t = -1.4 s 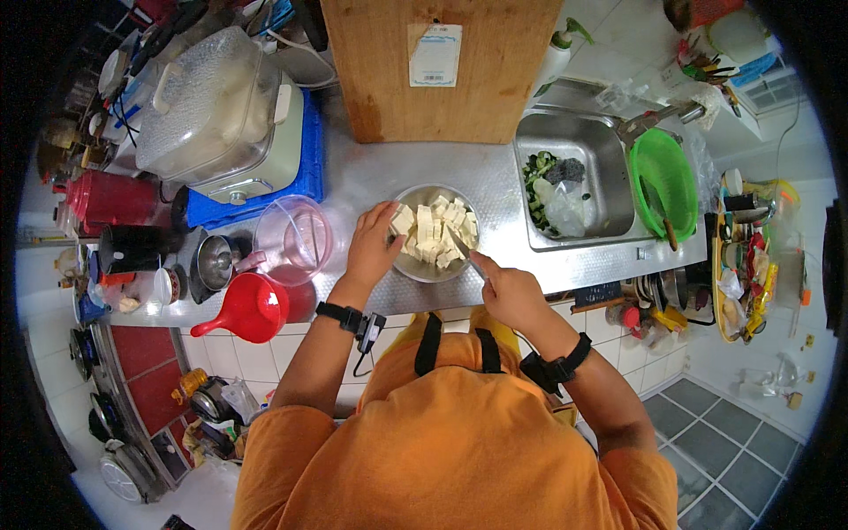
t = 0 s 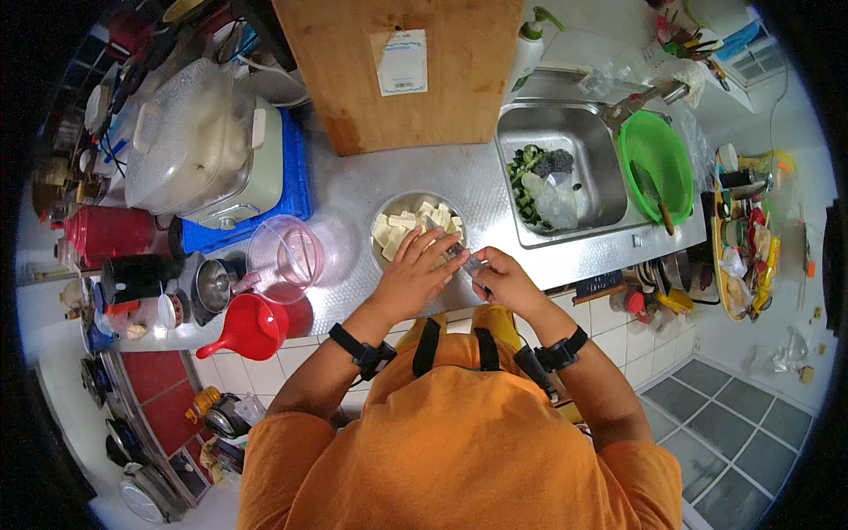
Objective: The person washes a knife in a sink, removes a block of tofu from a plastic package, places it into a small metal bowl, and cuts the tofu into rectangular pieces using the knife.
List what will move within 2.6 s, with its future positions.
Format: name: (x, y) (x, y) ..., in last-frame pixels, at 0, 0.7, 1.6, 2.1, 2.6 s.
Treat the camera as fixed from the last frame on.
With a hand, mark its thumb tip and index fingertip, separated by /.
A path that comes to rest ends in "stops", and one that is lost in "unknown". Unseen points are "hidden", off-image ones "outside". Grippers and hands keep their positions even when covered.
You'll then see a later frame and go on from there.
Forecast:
small kitchen knife: (466, 262) (576, 236) (562, 232) (551, 238) (481, 242)
left hand: (441, 272)/(459, 252) (461, 271)/(471, 253) (493, 281)/(498, 268) (500, 280)/(502, 275) (429, 260)/(431, 242)
right hand: (477, 275)/(475, 266) (586, 262)/(585, 254) (579, 251)/(573, 241) (568, 260)/(563, 252) (511, 258)/(500, 241)

